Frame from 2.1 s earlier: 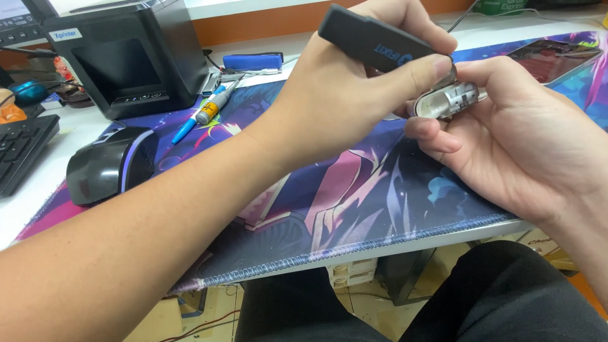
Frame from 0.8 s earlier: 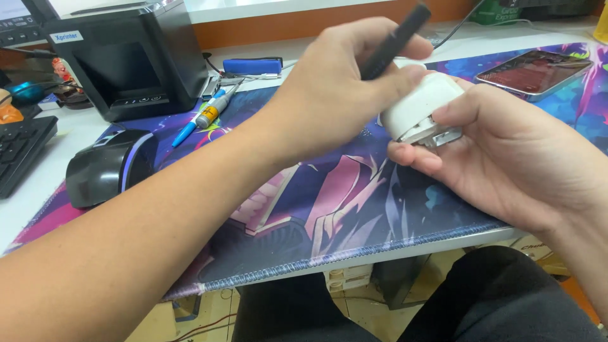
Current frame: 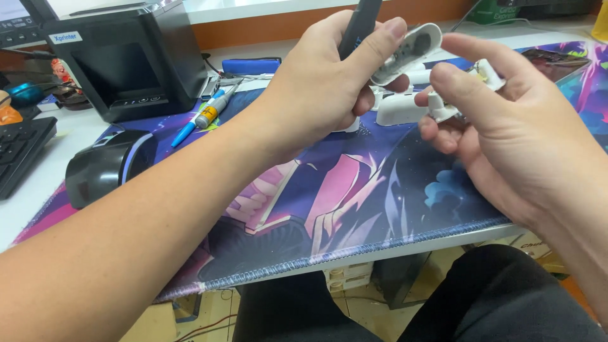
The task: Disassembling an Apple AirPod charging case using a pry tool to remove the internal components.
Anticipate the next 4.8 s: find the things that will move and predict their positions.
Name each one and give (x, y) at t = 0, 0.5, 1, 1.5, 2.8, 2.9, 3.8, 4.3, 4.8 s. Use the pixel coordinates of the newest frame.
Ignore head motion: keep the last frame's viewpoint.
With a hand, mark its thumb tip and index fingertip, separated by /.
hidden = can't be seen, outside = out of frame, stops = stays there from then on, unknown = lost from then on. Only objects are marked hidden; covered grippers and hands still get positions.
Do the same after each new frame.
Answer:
black iFixit pry tool: (361, 27) (343, 23) (324, 20) (331, 26) (357, 41) (358, 42) (330, 34) (329, 36) (304, 30)
plain white case shell: (407, 52) (499, 61) (509, 74) (479, 103) hidden hidden (447, 109) stops
white inner assembly with yellow tape: (464, 92) (572, 77) (532, 28) (527, 63) (413, 94) (415, 98) (399, 86) (401, 85) (381, 49)
small silver metal hinge: hidden hidden hidden hidden (421, 72) (420, 78) (426, 48) hidden hidden
left hand: (403, 23)/(397, 49) outside/(379, 47) outside/(377, 43) (374, 8)/(382, 45) (420, 84)/(408, 57) (422, 88)/(411, 62) (396, 63)/(387, 48) (393, 60)/(388, 44) (368, 30)/(358, 25)
right hand: (436, 73)/(442, 41) (519, 34)/(537, 60) (506, 78)/(508, 54) (482, 117)/(478, 91) (429, 70)/(416, 82) (425, 75)/(418, 91) (435, 44)/(433, 43) (417, 54)/(412, 46) (377, 84)/(408, 44)

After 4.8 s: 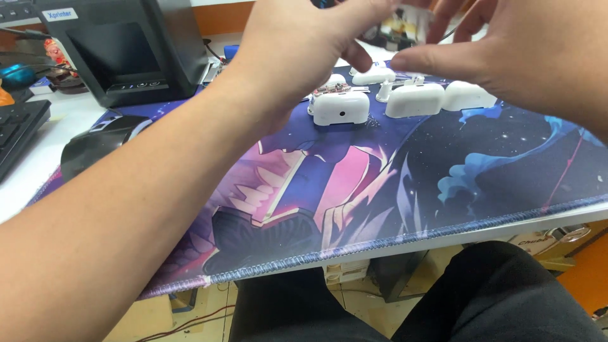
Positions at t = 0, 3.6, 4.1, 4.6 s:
black iFixit pry tool: (323, 3) outside (309, 29) (322, 56)
white inner assembly with yellow tape: (399, 28) (445, 71) stops
left hand: (392, 3)/(378, 1) outside/(317, 29) (306, 6)/(299, 15) (353, 87)/(337, 89)

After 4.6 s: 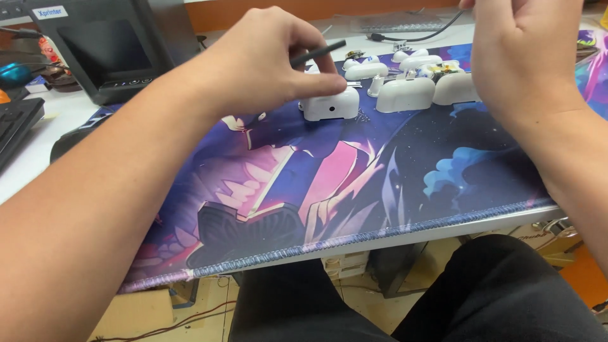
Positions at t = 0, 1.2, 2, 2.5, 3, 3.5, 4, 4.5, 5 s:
black iFixit pry tool: (313, 54) outside (299, 43) (277, 24) hidden hidden hidden hidden hidden
white case shell with round hole: (331, 105) (342, 113) (340, 115) (350, 83) (426, 19) (438, 70) (433, 66) (430, 76) (432, 74)
white inner assembly with red circuit board: (317, 86) (317, 86) (317, 97) (323, 97) (323, 97) (344, 23) (391, 31) (394, 37) (395, 36)
small grey bracket: hidden hidden hidden hidden hidden (317, 88) (317, 88) (321, 86) (351, 57)
left hand: (345, 86)/(329, 87) outside/(305, 27) (329, 79)/(317, 77) (293, 40)/(284, 53) (258, 70)/(271, 55) (338, 31)/(340, 5) (328, 16)/(324, 31) (327, 95)/(324, 85) (351, 60)/(339, 55)
right hand: outside/(477, 14) (413, 9)/(402, 48) (359, 96)/(364, 72) (359, 91)/(348, 51) (411, 19)/outside (389, 37)/(411, 48) (371, 66)/(408, 14) (372, 68)/(380, 11) (377, 69)/(381, 8)

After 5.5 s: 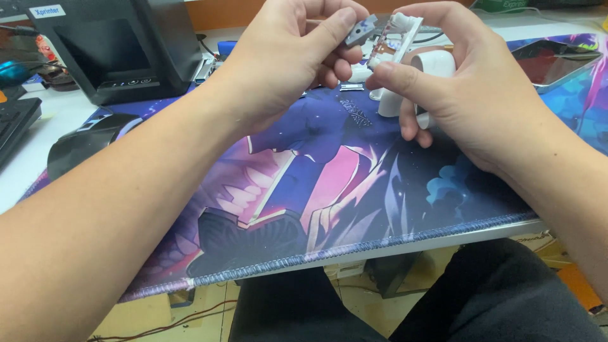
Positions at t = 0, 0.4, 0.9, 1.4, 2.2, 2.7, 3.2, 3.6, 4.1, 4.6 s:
white case shell with round hole: (432, 84) (434, 80) (443, 77) (442, 82) (449, 79) (444, 71) (443, 81) (446, 79) stops
white inner assembly with red circuit board: (396, 40) (402, 45) (402, 31) (401, 38) (408, 41) (408, 44) (398, 43) (402, 36) (415, 27) (415, 29)
small grey bracket: (360, 31) (377, 29) hidden hidden hidden hidden (382, 24) (406, 25) (412, 24) (412, 26)
left hand: (355, 13)/(368, 24) (378, 34)/(376, 31) (394, 29)/(390, 14) (400, 28)/(391, 13) (398, 32)/(393, 25) (406, 49)/(389, 47) (359, 2)/(365, 41) (400, 24)/(391, 20) (400, 44)/(380, 22) (400, 39)/(388, 16)
right hand: (374, 72)/(396, 21) (379, 55)/(413, 31) (396, 41)/(395, 22) (400, 44)/(393, 34) (399, 48)/(402, 37) (382, 56)/(420, 34) (395, 47)/(404, 36) (402, 41)/(397, 36) (404, 36)/(396, 29) (408, 34)/(413, 31)

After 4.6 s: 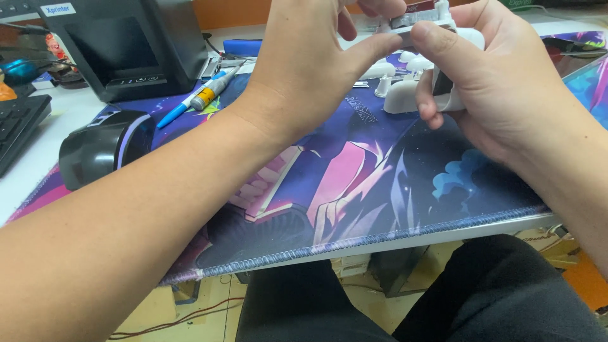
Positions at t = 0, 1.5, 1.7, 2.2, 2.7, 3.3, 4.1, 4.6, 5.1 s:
white case shell with round hole: (455, 69) (459, 76) (458, 78) (459, 78) (461, 77) (458, 78) (449, 87) (443, 87) (440, 89)
white inner assembly with red circuit board: (420, 21) (415, 28) (414, 29) (415, 27) (417, 26) (414, 25) (407, 27) (395, 31) (397, 31)
small grey bracket: (416, 18) (411, 34) (410, 34) (411, 33) (413, 32) (410, 31) hidden hidden hidden
small silver battery with yellow tape: hidden (299, 91) (299, 91) (299, 91) (299, 91) (306, 89) (349, 63) (395, 36) hidden
small dark metal hinge: hidden (297, 82) (297, 82) (285, 61) (285, 74) hidden hidden hidden hidden
left hand: (405, 32)/(393, 8) (271, 1)/(256, 18) (283, 68)/(295, 76) (270, 50)/(274, 69) (280, 61)/(277, 72) (294, 86)/(295, 90) (405, 33)/(384, 11) (382, 38)/(385, 26) (386, 30)/(385, 16)
right hand: (413, 26)/(418, 24) (427, 21)/(422, 33) (425, 24)/(422, 34) (428, 23)/(421, 33) (429, 20)/(423, 29) (427, 20)/(423, 31) (412, 30)/(384, 46) (407, 29)/(372, 45) (402, 33)/(414, 55)

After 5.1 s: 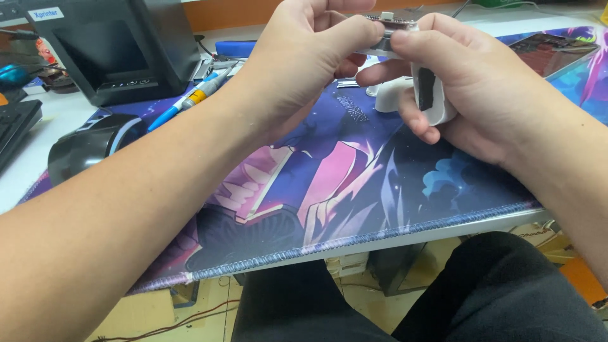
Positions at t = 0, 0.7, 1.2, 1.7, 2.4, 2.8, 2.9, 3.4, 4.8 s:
white case shell with round hole: (432, 91) (435, 79) (406, 40) (400, 42) (390, 53) (395, 47) (395, 46) (407, 41) (398, 45)
white inner assembly with red circuit board: (388, 34) (367, 22) (335, 24) (354, 21) (369, 33) (380, 31) (381, 31) (374, 33) (382, 22)
left hand: (377, 34)/(376, 19) (361, 14)/(367, 13) (336, 9)/(334, 14) (352, 7)/outside (372, 50)/(367, 30) (381, 35)/(380, 31) (382, 32)/(380, 27) (366, 20)/(379, 29) (365, 11)/(373, 3)
right hand: (393, 36)/(405, 57) (413, 10)/(399, 30) (402, 38)/(407, 24) (389, 58)/(388, 9) (381, 67)/(378, 30) (388, 54)/(385, 24) (388, 52)/(389, 24) (400, 43)/(394, 24) (398, 38)/(389, 29)

